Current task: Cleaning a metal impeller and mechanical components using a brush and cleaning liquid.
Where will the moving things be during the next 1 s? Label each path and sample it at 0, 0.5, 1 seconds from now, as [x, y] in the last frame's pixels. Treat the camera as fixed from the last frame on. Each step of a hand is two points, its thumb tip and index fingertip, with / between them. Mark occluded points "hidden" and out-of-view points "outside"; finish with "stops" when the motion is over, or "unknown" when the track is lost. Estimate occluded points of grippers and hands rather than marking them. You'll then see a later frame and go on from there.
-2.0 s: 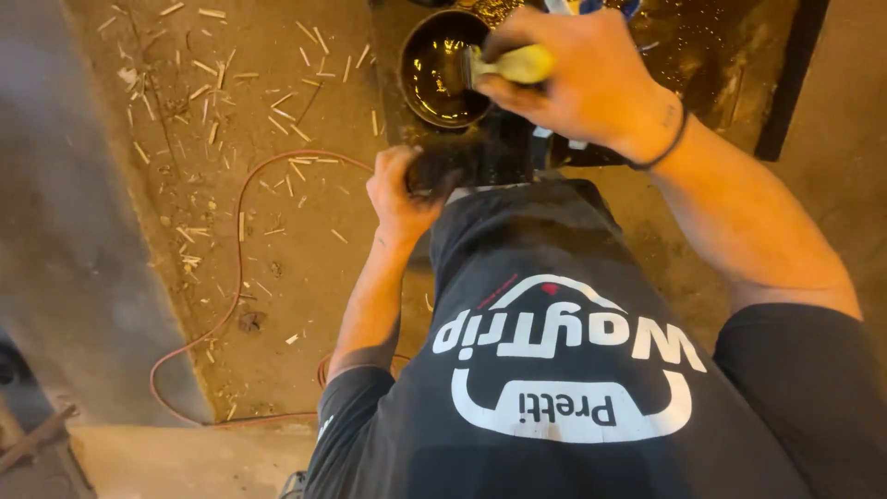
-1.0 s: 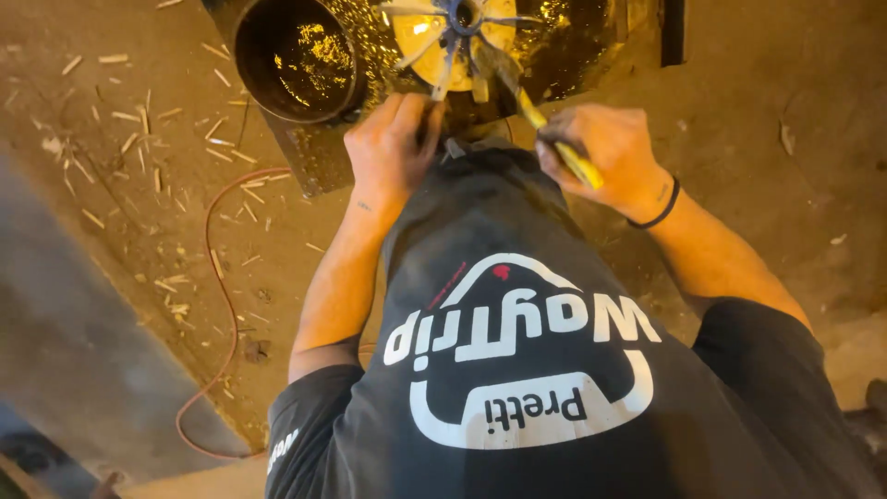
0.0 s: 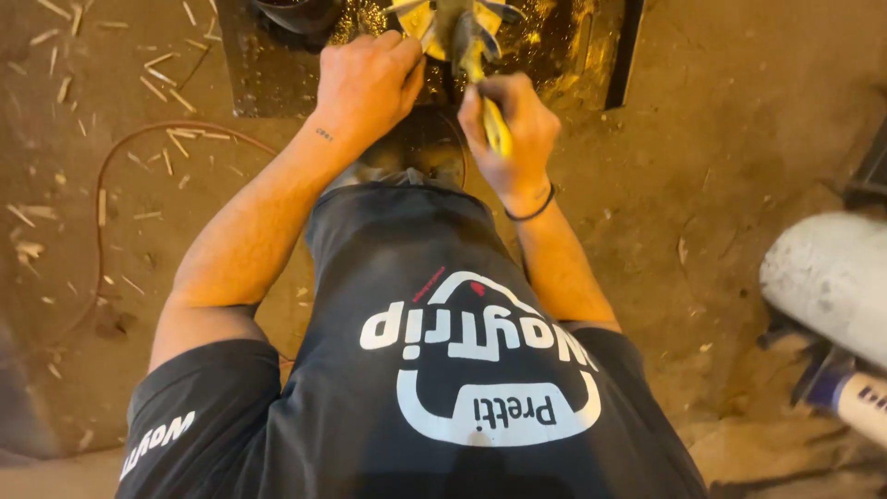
yellow-handled paintbrush: [478, 76] [384, 73] outside
round metal impeller with blades: [452, 14] outside outside
left hand: [420, 62]/[405, 66] [347, 23]/[337, 17] [319, 26]/outside
right hand: [468, 99]/[485, 100] [377, 73]/[397, 88] outside/[306, 9]

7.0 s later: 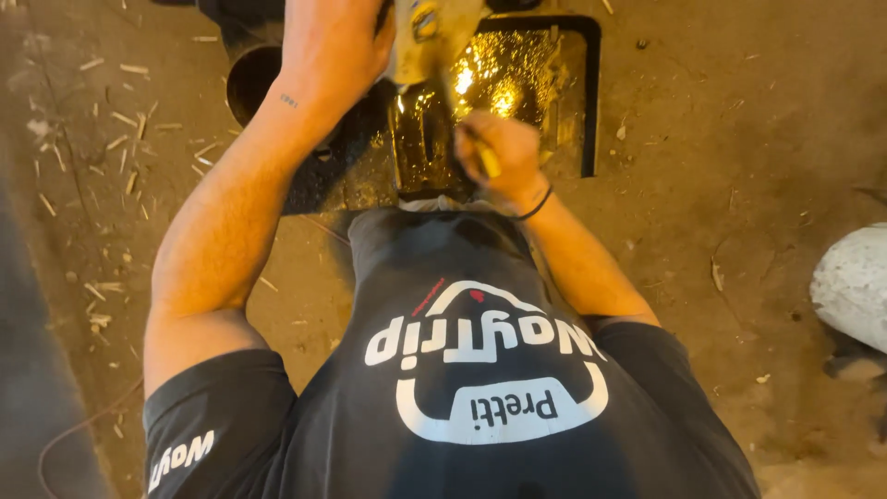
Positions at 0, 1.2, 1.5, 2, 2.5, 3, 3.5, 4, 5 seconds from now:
yellow-handled paintbrush: [462, 118] [497, 60] [500, 58] [436, 112] [494, 66] [475, 92] [461, 60] [447, 90] [499, 34]
right hand: [461, 131]/[463, 117] [501, 83]/[508, 80] [516, 73]/[524, 66] [455, 128]/[459, 112] [481, 91]/[487, 75] [483, 83]/[493, 80] [480, 60]/[490, 51] [464, 89]/[470, 78] [499, 51]/[505, 40]

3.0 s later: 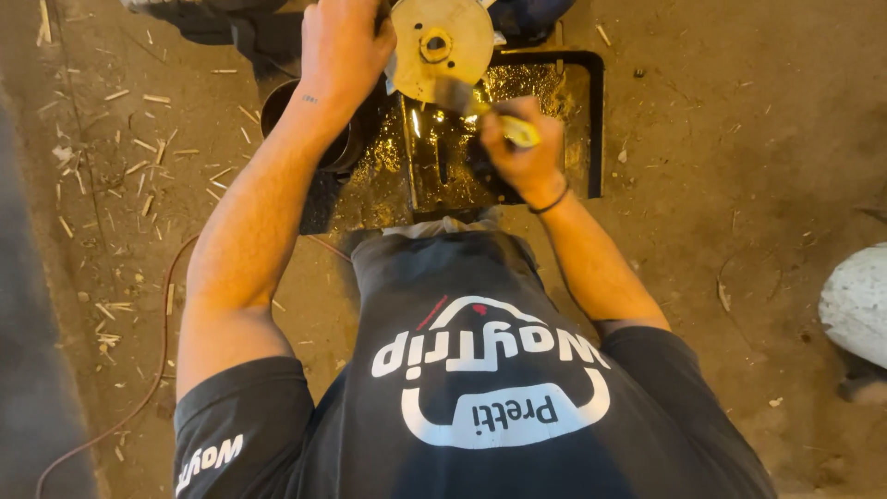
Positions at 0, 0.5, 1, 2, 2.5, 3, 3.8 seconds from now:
yellow-handled paintbrush: [485, 112] [471, 83] [458, 111] [506, 60] [456, 108] [348, 134] [459, 105]
right hand: [492, 104]/[502, 101] [488, 83]/[498, 74] [474, 109]/[480, 100] [506, 75]/[512, 64] [465, 102]/[478, 85] [338, 151]/[342, 124] [470, 107]/[480, 97]

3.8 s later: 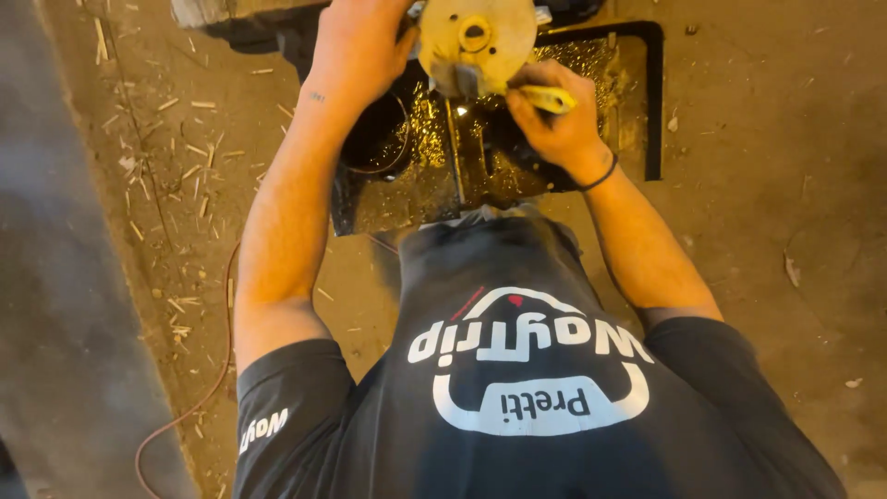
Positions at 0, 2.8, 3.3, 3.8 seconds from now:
yellow-handled paintbrush: [504, 89] [548, 72] [614, 114] [707, 119]
round metal impeller with blades: [475, 33] hidden hidden [490, 55]
right hand: [516, 90]/[525, 78] [550, 85]/[557, 77] [627, 111]/[633, 107] [737, 110]/[742, 108]

